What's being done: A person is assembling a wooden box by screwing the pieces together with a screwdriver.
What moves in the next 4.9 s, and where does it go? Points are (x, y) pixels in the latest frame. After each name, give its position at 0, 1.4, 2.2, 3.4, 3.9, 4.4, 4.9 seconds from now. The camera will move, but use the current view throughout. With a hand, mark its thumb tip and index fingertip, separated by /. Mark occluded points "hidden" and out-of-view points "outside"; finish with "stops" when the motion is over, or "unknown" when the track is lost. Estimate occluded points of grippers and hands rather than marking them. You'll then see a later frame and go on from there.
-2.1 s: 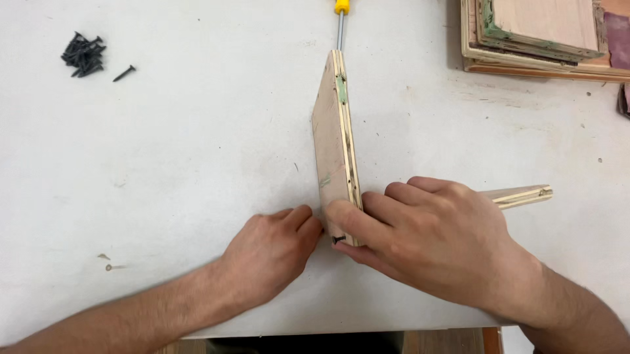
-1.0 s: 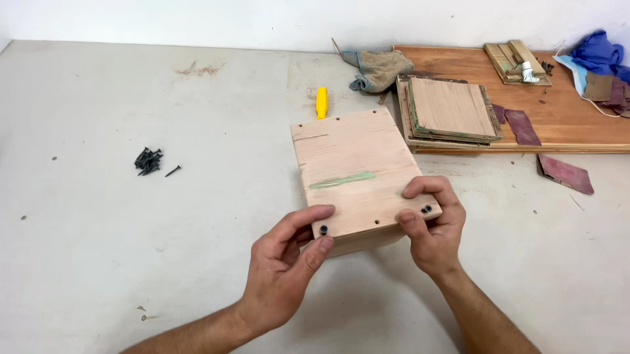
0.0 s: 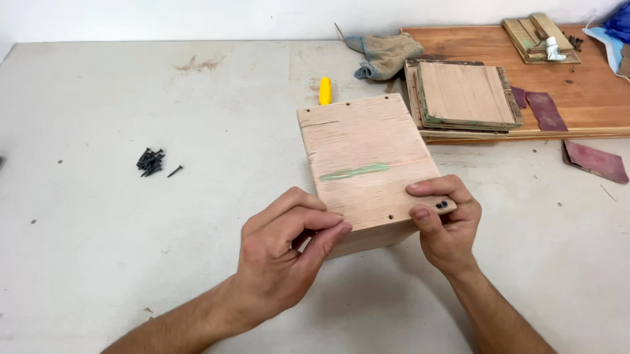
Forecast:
plywood box assembly: (370, 169) (376, 171) (376, 172) (367, 171) (365, 176) (367, 177) (389, 184)
yellow screwdriver: (325, 92) (325, 92) (325, 92) (200, 55) (234, 138) (271, 133) (322, 152)
left hand: (344, 224)/(338, 222) (330, 233)/(334, 227) (334, 236)/(339, 232) outside (195, 83)/(181, 42) (300, 116)/(250, 43) (193, 134)/(267, 55)

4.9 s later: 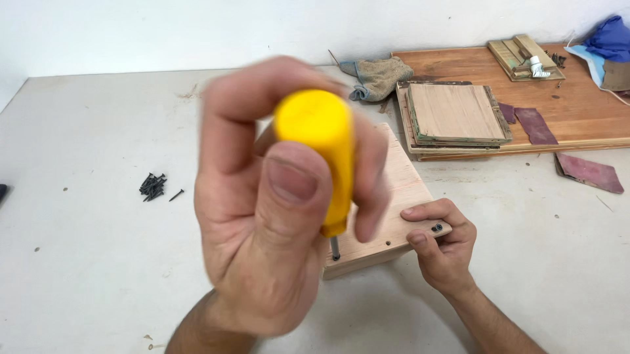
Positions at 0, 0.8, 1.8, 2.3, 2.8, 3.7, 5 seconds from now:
plywood box assembly: (392, 202) (392, 220) (375, 203) (400, 222) (380, 225) (368, 207) (393, 249)
yellow screwdriver: (330, 177) (373, 160) hidden (352, 207) (390, 195) hidden hidden
left hand: (224, 169)/(278, 93) (306, 76)/(323, 51) (318, 237)/(330, 164) (319, 103)/(333, 81) (419, 41)/(403, 44) (321, 151)/(374, 148) unknown
right hand: (416, 232)/(410, 218) (417, 231)/(411, 217) (412, 233)/(410, 218) (412, 231)/(409, 216) (416, 230)/(410, 215) (407, 226)/(402, 213) (396, 225)/(396, 217)

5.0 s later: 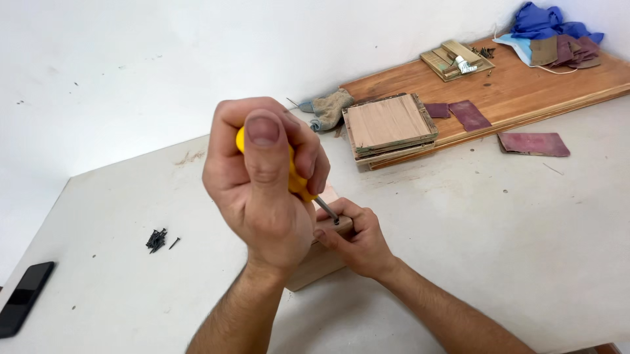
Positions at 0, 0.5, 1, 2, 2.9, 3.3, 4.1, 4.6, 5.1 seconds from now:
plywood box assembly: (320, 251) (314, 249) (306, 249) (312, 255) (314, 256) (312, 253) (313, 258) (306, 240) (302, 232)
yellow screwdriver: (297, 182) (314, 167) (316, 173) (315, 154) (320, 164) (307, 168) (300, 172) (311, 166) (288, 161)
left hand: (259, 120)/(286, 138) (275, 104)/(326, 109) (319, 82)/(301, 97) (263, 85)/(328, 109) (307, 99)/(308, 101) (298, 103)/(306, 106) (250, 111)/(294, 118) (301, 74)/(311, 133) (297, 86)/(288, 118)

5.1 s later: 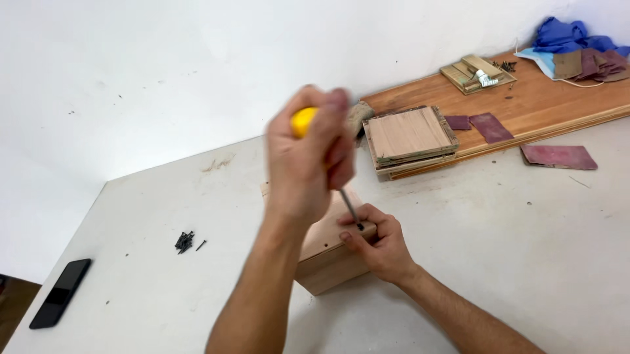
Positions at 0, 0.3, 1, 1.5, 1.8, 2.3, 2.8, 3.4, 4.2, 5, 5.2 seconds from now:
plywood box assembly: (327, 234) (319, 221) (328, 215) (332, 217) (331, 218) (331, 217) (329, 212) (333, 210) (326, 202) stops
yellow screwdriver: (325, 162) (174, 247) (131, 231) (187, 217) (195, 215) (198, 201) (226, 239) (252, 260) stops
black screw: (201, 245) (201, 245) (201, 245) (201, 245) (201, 245) (201, 245) (201, 245) hidden hidden hidden (319, 234)
black screw: hidden (286, 260) (286, 260) (275, 260) (269, 261) (255, 263) (280, 248) stops
left hand: (339, 96)/(328, 124) (199, 231)/(205, 240) (127, 187)/(141, 179) (178, 172)/(230, 146) (193, 163)/(229, 134) (196, 146)/(230, 154) (230, 195)/(237, 193) (202, 248)/(205, 239) (317, 228)/(318, 227) (325, 231)/(320, 232) (328, 235)/(311, 227)
right hand: (343, 232)/(342, 226) (347, 232)/(345, 224) (357, 231)/(361, 222) (355, 233)/(359, 223) (356, 232)/(359, 224) (354, 230)/(356, 222) (357, 223)/(360, 214) (361, 225)/(366, 215) (363, 237)/(363, 225) (353, 239)/(355, 225) (354, 238)/(354, 226)

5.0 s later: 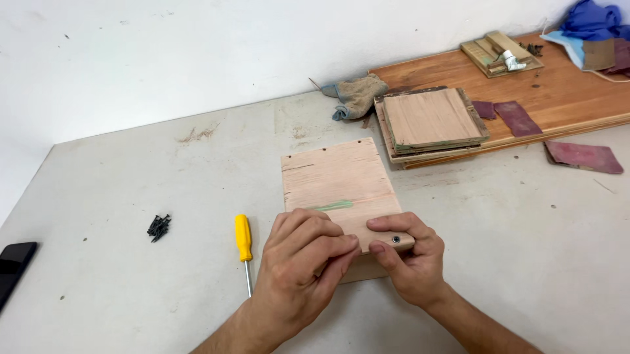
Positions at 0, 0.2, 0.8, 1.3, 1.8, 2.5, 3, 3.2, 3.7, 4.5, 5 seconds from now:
plywood box assembly: (340, 200) (341, 201) (338, 201) (340, 209) (337, 211) (347, 205) (348, 207) (348, 206) (353, 213) stops
yellow screwdriver: (244, 252) (244, 252) (244, 252) (244, 252) (160, 158) (305, 178) (304, 173) (318, 173) (378, 189) (369, 181) (365, 184)
left hand: (357, 245)/(352, 247) (363, 251)/(341, 238) (341, 247)/(363, 249) (236, 192)/(224, 182) (193, 127)/(163, 92) (285, 156)/(236, 88) (281, 146)/(230, 76) (307, 155)/(268, 86) (363, 107)/(348, 76) (310, 45)/(403, 115) (336, 61)/(330, 77)
right hand: (375, 244)/(375, 226) (375, 243)/(375, 227) (373, 243)/(373, 227) (376, 238)/(374, 224) (368, 238)/(367, 223) (367, 236)/(366, 222) stops

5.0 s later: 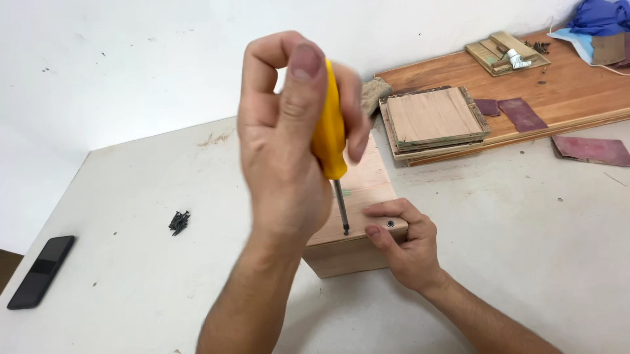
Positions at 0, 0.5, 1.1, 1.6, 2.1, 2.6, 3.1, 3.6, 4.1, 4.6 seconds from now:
plywood box assembly: (356, 205) (357, 204) (357, 205) (362, 210) (347, 207) (351, 211) (355, 207) (348, 205) (350, 215) (343, 207)
yellow screwdriver: hidden (328, 140) hidden (317, 152) (298, 167) hidden (321, 152) (286, 151) (290, 141) hidden
left hand: (307, 57)/(313, 72) (310, 49)/(357, 69) (310, 83)/(305, 84) (289, 63)/(350, 87) (305, 43)/(322, 106) (276, 55)/(326, 58) (341, 75)/(330, 72) (276, 79)/(327, 98) (297, 43)/(348, 115) (283, 53)/(306, 109)

